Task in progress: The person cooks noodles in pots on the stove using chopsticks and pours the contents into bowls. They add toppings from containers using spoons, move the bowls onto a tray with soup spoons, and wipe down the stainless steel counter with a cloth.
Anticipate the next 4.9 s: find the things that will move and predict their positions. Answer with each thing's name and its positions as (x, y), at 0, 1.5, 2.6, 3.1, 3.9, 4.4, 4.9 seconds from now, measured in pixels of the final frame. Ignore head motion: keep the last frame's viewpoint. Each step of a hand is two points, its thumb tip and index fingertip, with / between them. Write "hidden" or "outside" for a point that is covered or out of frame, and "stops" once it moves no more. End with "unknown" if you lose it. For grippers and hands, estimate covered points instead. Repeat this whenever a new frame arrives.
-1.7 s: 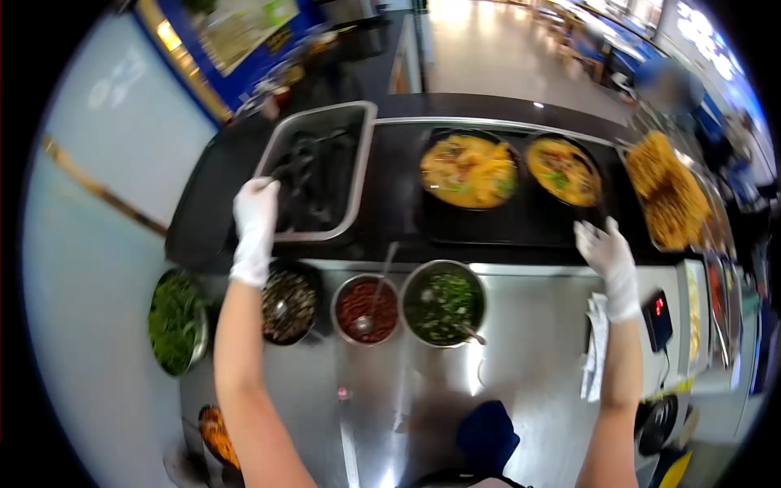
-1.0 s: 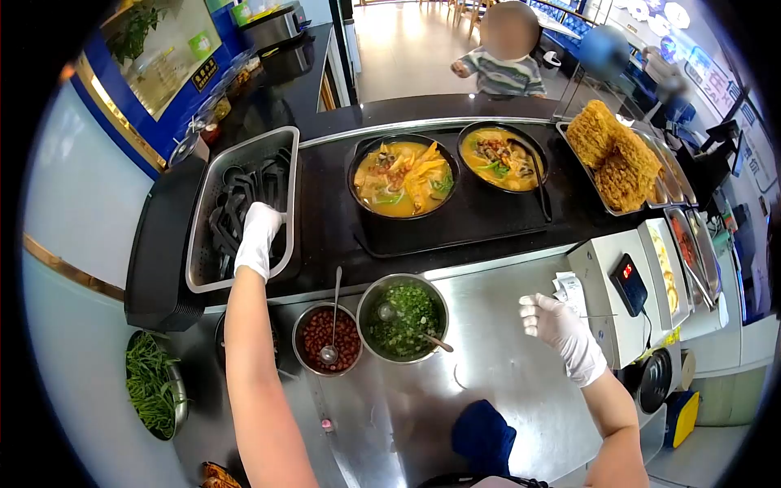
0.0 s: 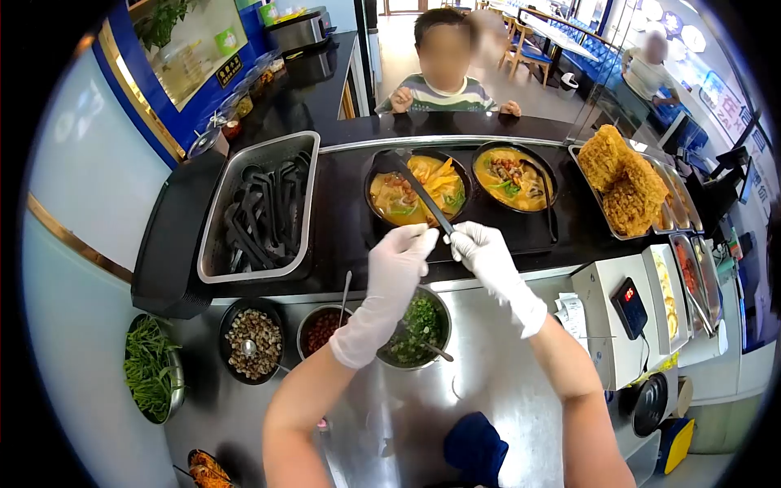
black soup spoon: (417, 188) (418, 207) stops
blue cloth: (476, 448) (470, 461) (365, 434) (368, 430) (373, 436) (466, 413) (419, 425)
left hand: (429, 231)/(427, 228) (455, 469)/(454, 458) outside/(324, 487) outside outside (335, 479)/(330, 478) (336, 485)/(328, 481)
right hand: (451, 234)/(446, 241) (472, 448)/(476, 436) (347, 437)/(334, 425) (338, 438)/(323, 427) (365, 454)/(344, 429) (477, 405)/(475, 391) (416, 454)/(412, 419)

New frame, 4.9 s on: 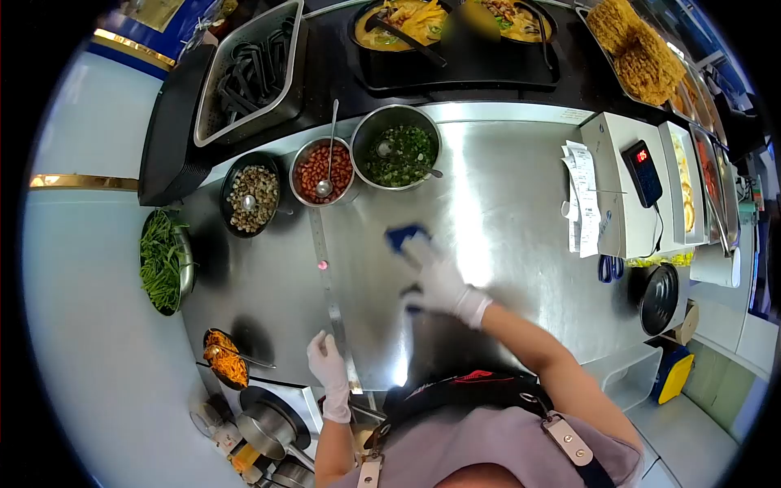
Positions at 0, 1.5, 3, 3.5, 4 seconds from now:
blue cloth: (412, 259) (352, 239) (287, 298) (332, 291) (321, 315)
long metal strip with pink dot: (328, 293) (328, 293) (290, 308) (297, 281) (300, 279)
left hand: (332, 336)/(324, 334) (347, 383)/(332, 381) (294, 382)/(293, 383) (295, 363)/(292, 364) (295, 360)/(286, 358)
right hand: (409, 294)/(405, 251) (350, 256)/(336, 230) (294, 309)/(283, 298) (345, 296)/(329, 286) (337, 332)/(318, 320)

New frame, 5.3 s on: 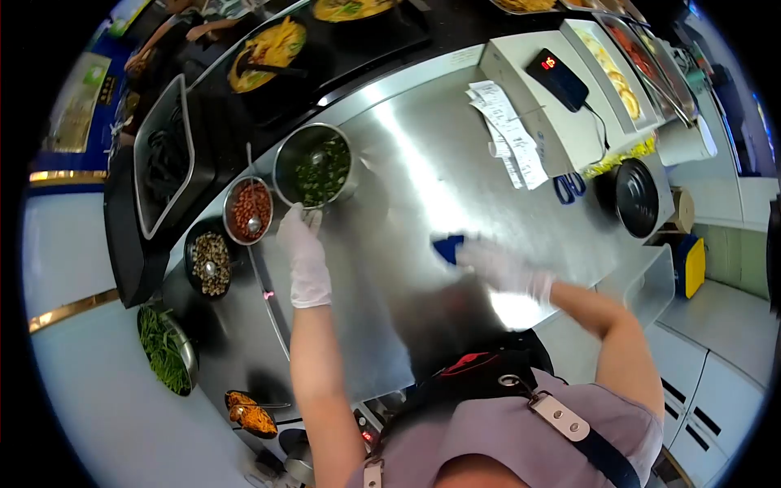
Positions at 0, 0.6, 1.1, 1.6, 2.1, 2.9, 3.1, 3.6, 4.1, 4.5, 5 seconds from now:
blue cloth: (456, 251) (628, 249) (651, 253) (597, 345) outside (683, 350) (721, 295) (711, 220) (613, 342) outside outside
left hand: (299, 203)/(300, 200) (375, 276)/(377, 272) (447, 316)/(449, 314) (421, 382)/(425, 376) (401, 453)/(402, 446) (471, 378)/(472, 369) (551, 323)/(548, 317) (553, 333)/(549, 328) (456, 401)/(457, 390) (445, 413)/(442, 406) (375, 437)/(374, 434)
right hand: (480, 268)/(457, 253) (560, 255)/(562, 236) (604, 250)/(610, 229) (558, 302)/(556, 279) (382, 394)/(363, 388) (599, 281)/(599, 269) (657, 248)/(660, 236) (678, 200)/(681, 200) (588, 279)/(582, 280) (448, 419)/(441, 410) (448, 351)/(440, 348)

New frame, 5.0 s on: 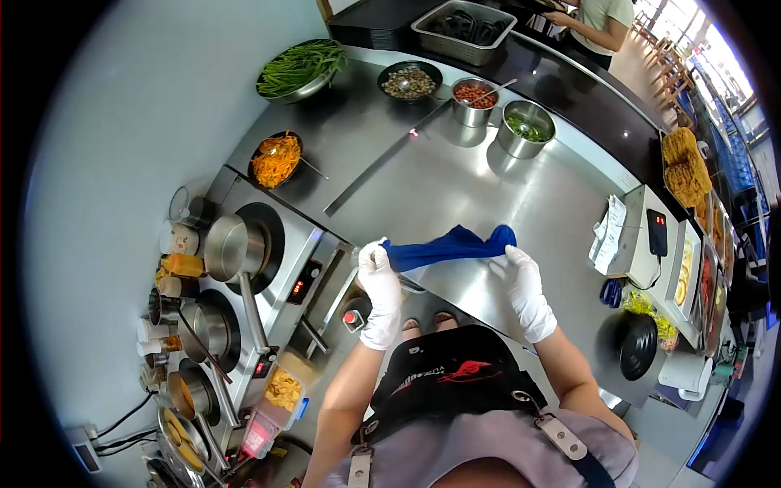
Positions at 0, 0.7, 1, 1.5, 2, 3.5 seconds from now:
blue cloth: (447, 248) (595, 252) (602, 194) (488, 212) (414, 309) outside
left hand: (380, 244)/(384, 241) (380, 250)/(380, 244) (410, 194)/(411, 186) (471, 216)/(463, 189) (430, 257)/(411, 230) outside
right hand: (510, 245)/(502, 243) (502, 300)/(500, 287) (529, 287)/(526, 283) (497, 257)/(516, 232) (478, 289)/(481, 258) outside

